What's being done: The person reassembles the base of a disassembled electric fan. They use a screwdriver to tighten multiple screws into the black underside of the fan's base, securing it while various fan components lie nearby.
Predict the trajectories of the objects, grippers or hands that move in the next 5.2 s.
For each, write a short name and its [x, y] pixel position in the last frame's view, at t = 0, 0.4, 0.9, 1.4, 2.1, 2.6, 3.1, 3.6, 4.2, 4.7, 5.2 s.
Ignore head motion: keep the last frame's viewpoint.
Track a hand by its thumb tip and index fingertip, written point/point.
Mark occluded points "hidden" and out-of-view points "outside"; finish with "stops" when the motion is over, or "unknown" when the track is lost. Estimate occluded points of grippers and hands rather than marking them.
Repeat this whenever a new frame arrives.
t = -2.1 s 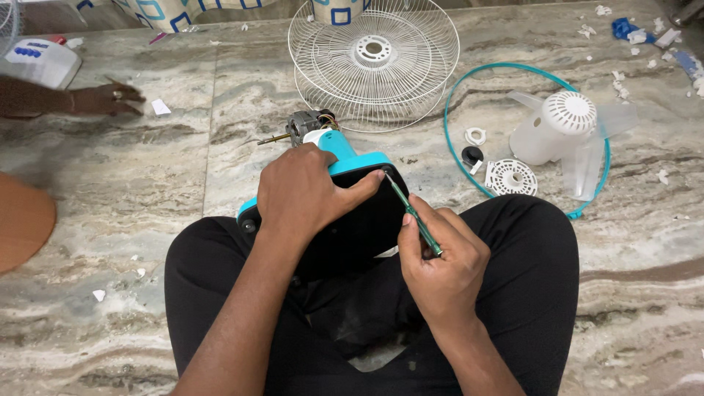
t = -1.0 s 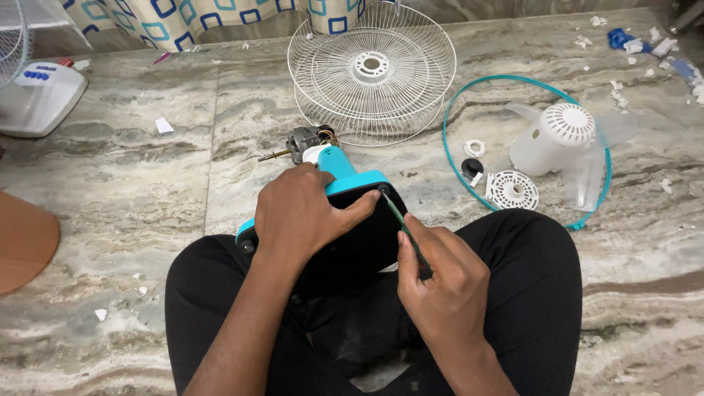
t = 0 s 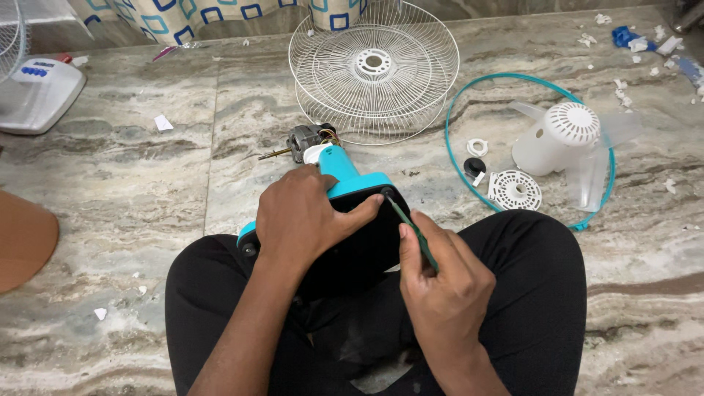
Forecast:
turquoise fan base with black underside and motor: [330, 225] [331, 227] [330, 227] [327, 223] [324, 222] [331, 225] [332, 223] [330, 223] [333, 222] [329, 216] [320, 210]
green screwdriver: [414, 233] [409, 238] [408, 230] [410, 232] [415, 222] [415, 226] [411, 229] [411, 232] [403, 231] [407, 230] [394, 222]
left hand: [378, 204]/[329, 187] [378, 205]/[329, 187] [381, 206]/[332, 186] [375, 197]/[330, 184] [374, 196]/[326, 187] [379, 200]/[333, 188] [378, 202]/[333, 191] [375, 199]/[326, 190] [377, 197]/[331, 184] [379, 199]/[324, 183] [367, 198]/[317, 174]
right hand: [405, 228]/[418, 213] [401, 237]/[410, 223] [400, 216]/[408, 233] [401, 234]/[410, 214] [408, 227]/[418, 217] [407, 227]/[422, 218] [400, 220]/[412, 227] [401, 231]/[409, 215] [396, 224]/[406, 214] [397, 224]/[406, 214] [386, 215]/[393, 204]

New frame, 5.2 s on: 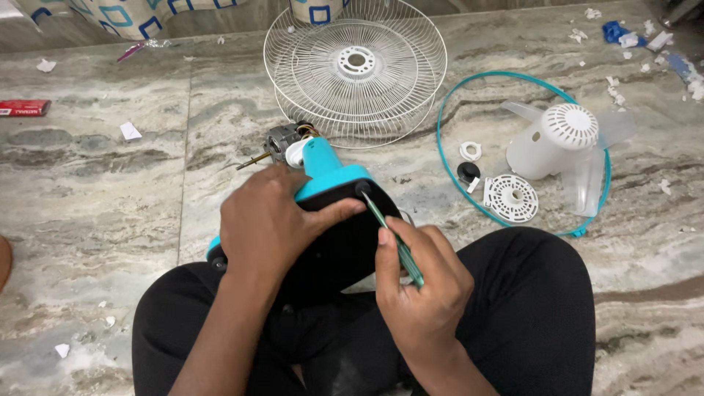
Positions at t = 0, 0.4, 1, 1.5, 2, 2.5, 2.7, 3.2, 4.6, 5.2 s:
turquoise fan base with black underside and motor: [310, 225] [294, 223] [291, 215] [292, 214] [291, 216] [290, 214] [289, 214] [289, 213] [292, 215] [310, 217]
green screwdriver: [394, 239] [384, 241] [371, 228] [376, 232] [382, 233] [377, 236] [374, 230] [378, 224] [426, 192] [408, 210]
left hand: [361, 210]/[305, 185] [347, 200]/[325, 165] [343, 189]/[324, 160] [342, 187]/[322, 160] [339, 192]/[321, 164] [338, 190]/[320, 164] [337, 190]/[319, 162] [337, 189]/[319, 162] [353, 185]/[321, 162] [338, 223]/[321, 162]
right hand: [384, 231]/[392, 219] [372, 237]/[383, 215] [368, 238]/[375, 215] [369, 230]/[373, 233] [377, 236]/[389, 212] [372, 238]/[377, 215] [371, 240]/[372, 216] [380, 242]/[360, 211] [407, 189]/[405, 166] [370, 232]/[393, 201]

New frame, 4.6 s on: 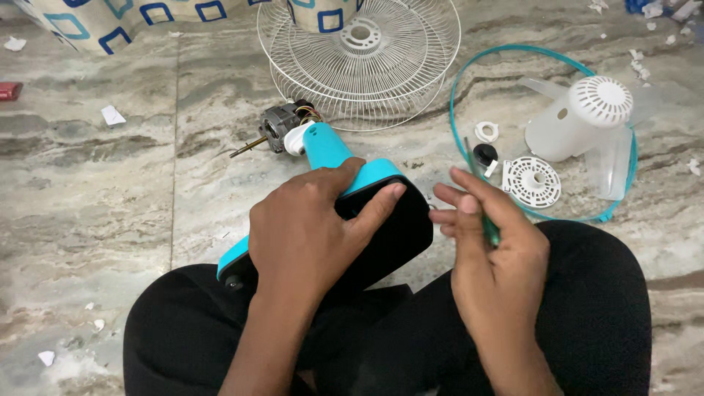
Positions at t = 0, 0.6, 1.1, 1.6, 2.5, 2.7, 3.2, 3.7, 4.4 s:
turquoise fan base with black underside and motor: [326, 225] [339, 224] [290, 197] [273, 190] [275, 197] [275, 196] [279, 201] [281, 204] [289, 200]
green screwdriver: [482, 198] [445, 213] [388, 176] [388, 170] [430, 160] [446, 157] [446, 177] [443, 190] [415, 170]
left hand: [398, 191]/[356, 164] [378, 233]/[356, 164] [324, 190]/[297, 130] [294, 184]/[256, 128] [306, 195]/[274, 137] [308, 197]/[276, 136] [314, 203]/[286, 146] [310, 206]/[285, 150] [313, 213]/[294, 153]
right hand: [461, 195]/[454, 167] [402, 237]/[426, 202] [349, 196]/[371, 159] [365, 193]/[364, 165] [415, 177]/[416, 160] [432, 154]/[458, 177] [441, 202]/[459, 190] [445, 209]/[455, 193] [407, 182]/[413, 175]

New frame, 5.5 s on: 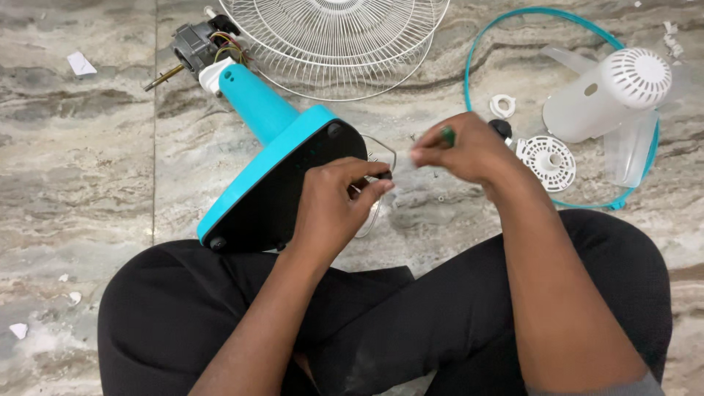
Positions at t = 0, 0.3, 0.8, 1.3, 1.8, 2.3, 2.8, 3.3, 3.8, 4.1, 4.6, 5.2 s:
green screwdriver: [450, 140] [447, 168] [451, 178] [450, 131] [425, 146] [425, 147] [424, 148] [426, 144] [426, 142] [423, 144] [413, 148] [420, 151]
small black rubber foot: [385, 175] [392, 191] [397, 194] [387, 177] [376, 168] stops
small metal washer: [441, 198] hidden hidden hidden [381, 164] [380, 168] [380, 169] [381, 169] [381, 168] [378, 170] stops
left hand: [390, 186]/[389, 167] [397, 202]/[396, 182] [401, 207]/[398, 187] [391, 186]/[391, 167] [380, 178]/[379, 158] [382, 178]/[377, 163] [381, 177]/[377, 160] [383, 176]/[378, 158] [381, 173]/[378, 158] [377, 173]/[375, 162] [368, 172]/[370, 162] [376, 176]/[373, 165]
right hand: [415, 161]/[418, 153] [448, 199]/[461, 178] [447, 195]/[451, 177] [412, 161]/[417, 156] [385, 167]/[380, 160] [385, 174]/[384, 164] [386, 172]/[383, 165] [385, 171]/[384, 154] [387, 170]/[383, 151] [385, 171]/[385, 153] [378, 169]/[396, 139] [380, 172]/[377, 163]

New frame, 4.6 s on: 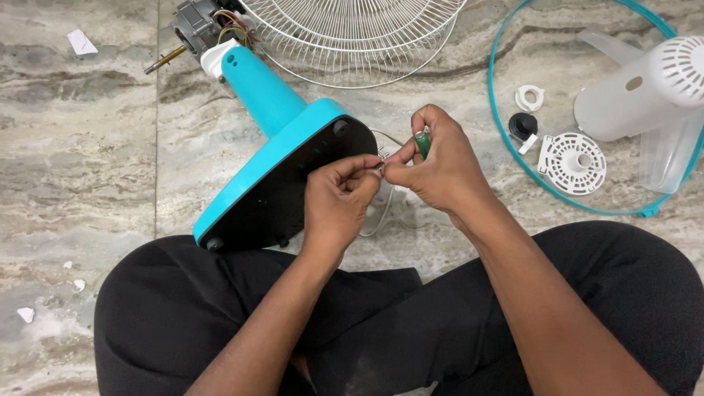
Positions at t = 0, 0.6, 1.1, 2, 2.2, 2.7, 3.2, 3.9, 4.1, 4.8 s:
green screwdriver: [425, 147] [432, 151] [433, 151] [418, 156] [412, 158] [426, 151] [430, 152] [434, 151] [429, 152] [422, 158]
right hand: [387, 169]/[407, 138] [389, 172]/[386, 162] [387, 173]/[386, 161] [390, 175]/[408, 134] [387, 174]/[408, 136] [390, 173]/[404, 142] [393, 173]/[406, 144] [391, 172]/[413, 149] [388, 176]/[410, 151] [387, 176]/[385, 166]

